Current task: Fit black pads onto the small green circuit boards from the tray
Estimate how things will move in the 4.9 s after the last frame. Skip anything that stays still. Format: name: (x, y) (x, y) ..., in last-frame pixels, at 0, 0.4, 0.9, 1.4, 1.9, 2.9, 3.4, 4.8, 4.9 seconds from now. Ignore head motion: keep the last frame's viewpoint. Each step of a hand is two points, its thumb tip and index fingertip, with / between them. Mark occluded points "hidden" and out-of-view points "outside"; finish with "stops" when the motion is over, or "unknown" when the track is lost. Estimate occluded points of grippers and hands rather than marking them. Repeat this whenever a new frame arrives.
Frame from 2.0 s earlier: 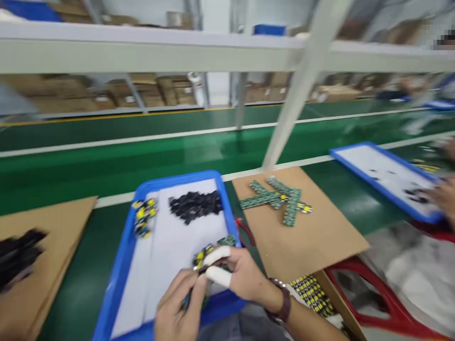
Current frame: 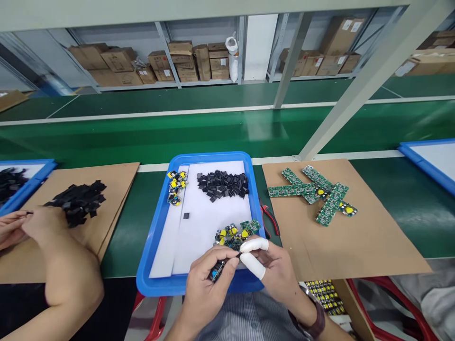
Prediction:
small green circuit board with yellow part: (216, 271) (215, 277) (212, 283) (223, 286) (218, 283) (210, 282) (213, 283) (221, 306) (218, 300)
black square pad: (239, 255) (241, 268) (237, 267) (240, 262) (237, 268) (235, 264) (236, 272) (242, 273) (241, 273)
left hand: (234, 260)/(239, 260) (236, 269)/(241, 273) (232, 272)/(239, 269) (235, 273)/(242, 271) (229, 272)/(236, 270) (228, 270)/(228, 267) (232, 276)/(232, 272) (236, 288)/(239, 275) (238, 286)/(242, 273)
right hand: (240, 262)/(242, 251) (241, 273)/(238, 265) (240, 274)/(239, 265) (247, 264)/(242, 263) (245, 272)/(238, 269) (244, 274)/(241, 264) (239, 284)/(238, 276) (246, 275)/(243, 270) (246, 275)/(244, 271)

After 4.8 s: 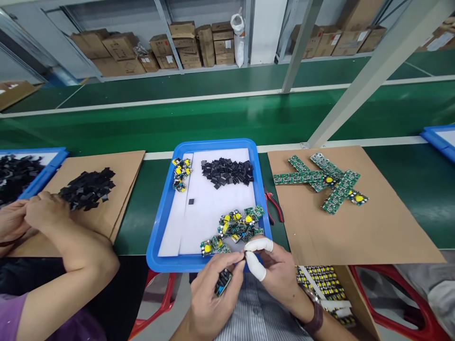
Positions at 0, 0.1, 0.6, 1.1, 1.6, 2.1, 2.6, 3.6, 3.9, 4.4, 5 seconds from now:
small green circuit board with yellow part: (223, 281) (220, 276) (206, 274) (207, 273) (209, 277) (208, 280) (215, 270) (230, 253) (234, 250) (236, 249) (237, 252)
black square pad: (244, 254) (242, 253) (238, 269) (238, 269) (240, 275) (239, 280) (241, 268) (239, 247) (239, 246) (241, 246) (241, 251)
left hand: (238, 267)/(241, 255) (240, 265)/(243, 253) (236, 275)/(235, 271) (238, 276)/(235, 272) (240, 280)/(238, 278) (242, 289)/(235, 285) (242, 275)/(239, 264) (237, 265)/(234, 243) (235, 261)/(235, 243) (235, 261)/(233, 245) (238, 264)/(235, 248)
right hand: (248, 256)/(245, 251) (248, 256)/(246, 252) (244, 271)/(238, 267) (245, 270)/(237, 268) (245, 278)/(239, 275) (244, 283)/(239, 279) (247, 278)/(238, 261) (245, 256)/(242, 252) (245, 251)/(241, 249) (248, 252)/(245, 247) (247, 255)/(242, 254)

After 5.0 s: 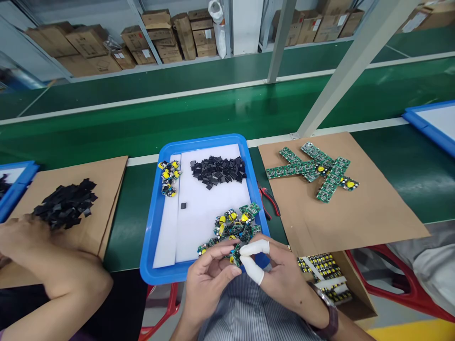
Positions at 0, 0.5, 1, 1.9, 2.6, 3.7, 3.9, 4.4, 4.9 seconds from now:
small green circuit board with yellow part: (235, 256) (237, 259) (237, 256) (239, 257) (236, 263) (241, 266) (234, 262) (233, 260) (231, 260)
black square pad: (240, 254) (240, 257) (240, 255) (241, 254) (240, 260) (247, 260) (240, 259) (238, 257) (234, 257)
left hand: (237, 267)/(233, 251) (242, 272)/(237, 254) (239, 267)/(235, 250) (243, 267)/(240, 250) (242, 271)/(238, 253) (245, 273)/(241, 254) (238, 271)/(233, 251) stops
right hand: (245, 258)/(240, 259) (246, 261)/(239, 260) (246, 259)/(237, 256) (249, 257)/(238, 257) (249, 263)/(239, 260) (251, 260)/(246, 248) (250, 269)/(243, 254) (248, 272)/(238, 262) (244, 272)/(235, 263)

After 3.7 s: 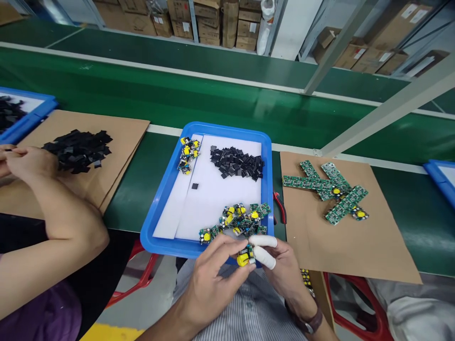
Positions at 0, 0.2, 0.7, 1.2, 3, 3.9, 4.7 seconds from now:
small green circuit board with yellow part: (245, 257) (240, 251) (240, 248) (238, 247) (200, 146) hidden hidden
black square pad: (252, 252) (247, 250) (245, 247) (242, 246) hidden hidden hidden
black square pad: (195, 186) (195, 186) (195, 186) (195, 186) (195, 186) (205, 199) (236, 222)
left hand: (248, 264)/(251, 245) (240, 260)/(242, 240) (237, 260)/(242, 239) (235, 259)/(240, 236) (220, 140)/(212, 132) (203, 200)/(209, 191) (230, 228)/(233, 209)
right hand: (256, 254)/(253, 241) (253, 262)/(254, 246) (251, 263)/(251, 251) (248, 262)/(248, 251) (262, 240)/(258, 229) (241, 225)/(231, 210) (238, 230)/(236, 215)

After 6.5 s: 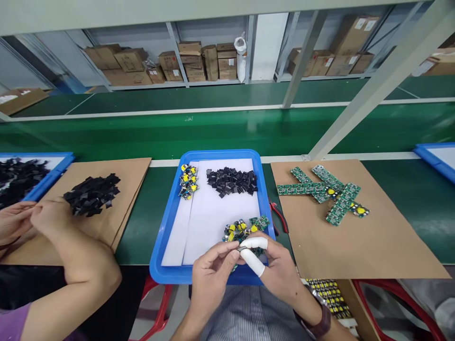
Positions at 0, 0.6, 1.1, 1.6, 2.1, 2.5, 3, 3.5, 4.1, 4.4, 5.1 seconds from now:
black square pad: (241, 248) (242, 250) (246, 256) (251, 265) (246, 258) (247, 256) (248, 258) (245, 264) (247, 265) (246, 267) (251, 272)
left hand: (239, 252)/(240, 246) (236, 254)/(239, 250) (240, 263)/(247, 258) (243, 272)/(251, 267) (240, 262)/(239, 257) (243, 262)/(238, 260) (245, 262)/(239, 261) (240, 268)/(236, 264) (243, 272)/(240, 268) (240, 272)/(239, 268) (246, 275)/(244, 272)
right hand: (244, 253)/(241, 251) (243, 258)/(242, 255) (250, 261)/(244, 258) (253, 276)/(252, 268) (251, 262)/(249, 262) (253, 263)/(246, 259) (251, 266)/(246, 260) (248, 268)/(245, 262) (252, 268)/(249, 267) (251, 272)/(246, 269) (254, 271)/(250, 271)

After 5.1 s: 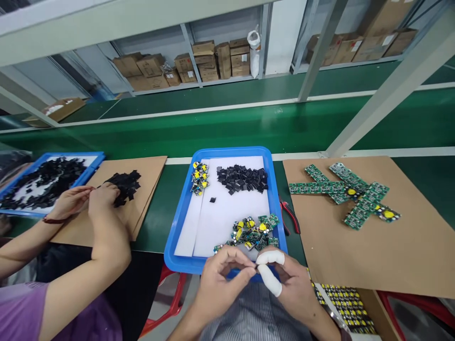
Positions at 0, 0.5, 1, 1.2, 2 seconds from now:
black square pad: (257, 267) (248, 255) (251, 256) (250, 260) (250, 256)
left hand: (252, 270)/(250, 267) (252, 267)/(248, 263) (245, 263)/(249, 258) (244, 261)/(247, 256) (243, 259)/(247, 253)
right hand: (260, 266)/(257, 266) (255, 265)/(250, 259) (255, 263)/(252, 257) (254, 264)/(252, 258) (257, 262)/(252, 254)

